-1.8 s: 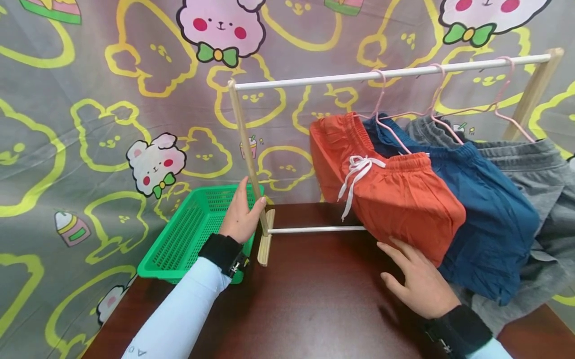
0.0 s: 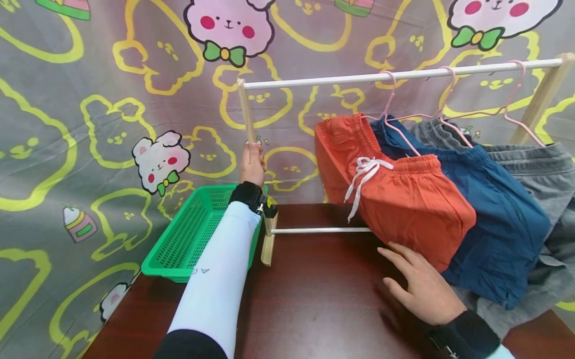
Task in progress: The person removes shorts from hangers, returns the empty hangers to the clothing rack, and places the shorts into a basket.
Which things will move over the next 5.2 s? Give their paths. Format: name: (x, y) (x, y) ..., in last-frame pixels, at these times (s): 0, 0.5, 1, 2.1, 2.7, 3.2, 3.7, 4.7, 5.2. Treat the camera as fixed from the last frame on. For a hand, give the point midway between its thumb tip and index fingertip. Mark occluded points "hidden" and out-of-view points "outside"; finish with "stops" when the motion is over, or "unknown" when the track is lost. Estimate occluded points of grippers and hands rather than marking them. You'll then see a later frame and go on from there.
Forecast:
orange shorts with white drawstring: (394, 191) (394, 191) (394, 191) (394, 191) (389, 195) (388, 195) (385, 193) (373, 213) (364, 233)
pink wire hanger: (385, 122) (385, 122) (385, 122) (385, 122) (386, 123) (386, 123) (386, 120) (383, 147) (374, 168)

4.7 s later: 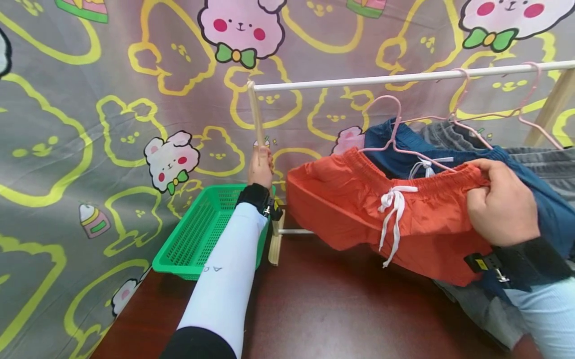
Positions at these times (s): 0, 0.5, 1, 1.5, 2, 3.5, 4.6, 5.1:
orange shorts with white drawstring: (382, 214) (373, 235) (361, 237) (355, 237) (353, 237) (354, 240) (337, 235) (335, 231)
pink wire hanger: (394, 149) (384, 169) (370, 175) (365, 178) (362, 178) (352, 187) (337, 180) (326, 178)
left hand: (267, 149) (267, 149) (267, 149) (267, 148) (269, 152) (323, 202) (303, 193) (294, 191)
right hand: (482, 174) (467, 184) (448, 188) (442, 189) (437, 189) (425, 200) (423, 212) (440, 214)

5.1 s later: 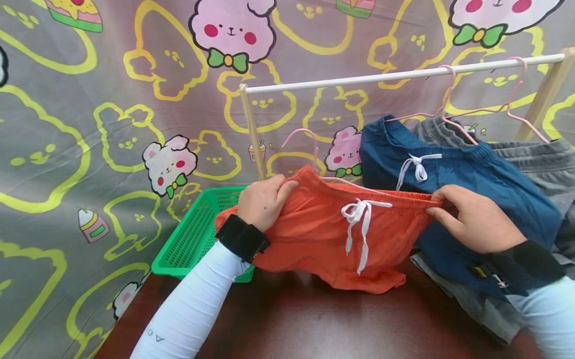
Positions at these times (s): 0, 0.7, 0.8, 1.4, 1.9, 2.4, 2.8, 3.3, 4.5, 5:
orange shorts with white drawstring: (328, 229) (326, 230) (326, 230) (322, 230) (321, 231) (318, 232) (318, 235) (310, 235) (309, 242) (298, 246)
pink wire hanger: (318, 177) (308, 173) (309, 172) (308, 171) (310, 170) (314, 171) (317, 173) (314, 173) (326, 181) (334, 182)
right hand: (431, 211) (434, 214) (434, 215) (426, 224) (416, 230) (404, 234) (398, 236) (407, 232) (420, 204) (431, 200)

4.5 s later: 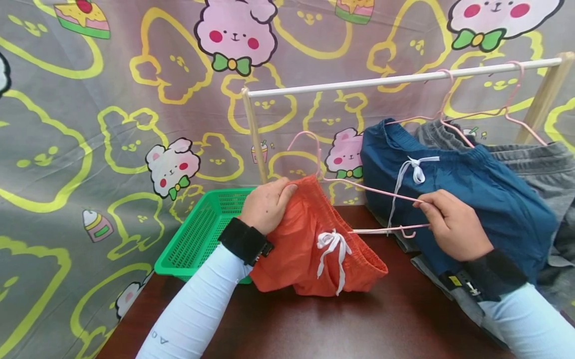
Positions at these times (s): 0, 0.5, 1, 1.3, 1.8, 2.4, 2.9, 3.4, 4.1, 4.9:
orange shorts with white drawstring: (307, 242) (297, 247) (287, 254) (283, 258) (281, 266) (283, 269) stops
pink wire hanger: (325, 182) (333, 183) (337, 183) (342, 185) (344, 190) (347, 193) (350, 192) (350, 191) (349, 181) (352, 150)
left hand: (292, 192) (284, 194) (272, 199) (263, 205) (255, 213) (250, 221) (251, 220) (255, 217) (255, 214) (252, 211)
right hand: (418, 206) (430, 202) (439, 201) (441, 200) (444, 200) (447, 204) (449, 204) (451, 202) (456, 192) (457, 174)

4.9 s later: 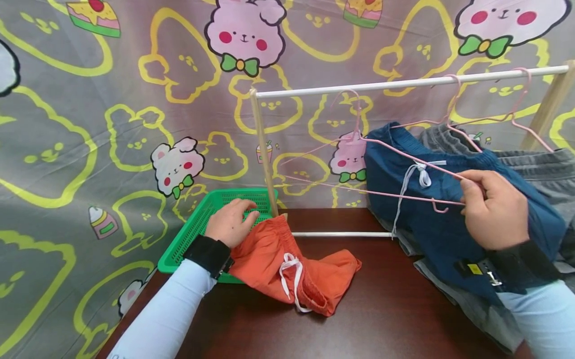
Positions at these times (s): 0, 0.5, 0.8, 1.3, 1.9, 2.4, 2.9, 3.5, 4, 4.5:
pink wire hanger: (358, 152) (359, 132) (360, 131) (356, 143) (351, 144) stops
left hand: (257, 211) (256, 209) (255, 211) (255, 212) (254, 213) (251, 219) (238, 227) (218, 235) (202, 239) (197, 239)
right hand: (464, 178) (459, 160) (457, 159) (448, 169) (429, 198) (419, 212) (412, 219) (407, 222) (409, 223) (407, 229)

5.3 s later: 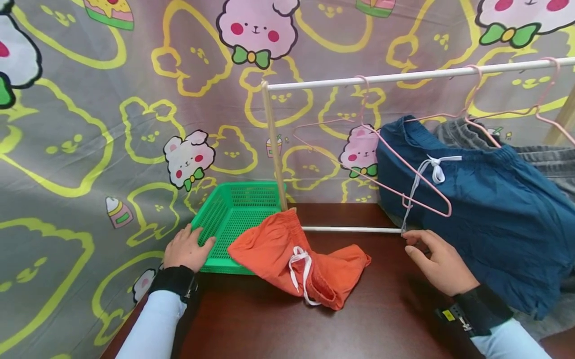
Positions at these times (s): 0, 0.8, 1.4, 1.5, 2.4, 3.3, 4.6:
right hand: (404, 242) (366, 250) (333, 256) (328, 258) (300, 267) (296, 278) (305, 269)

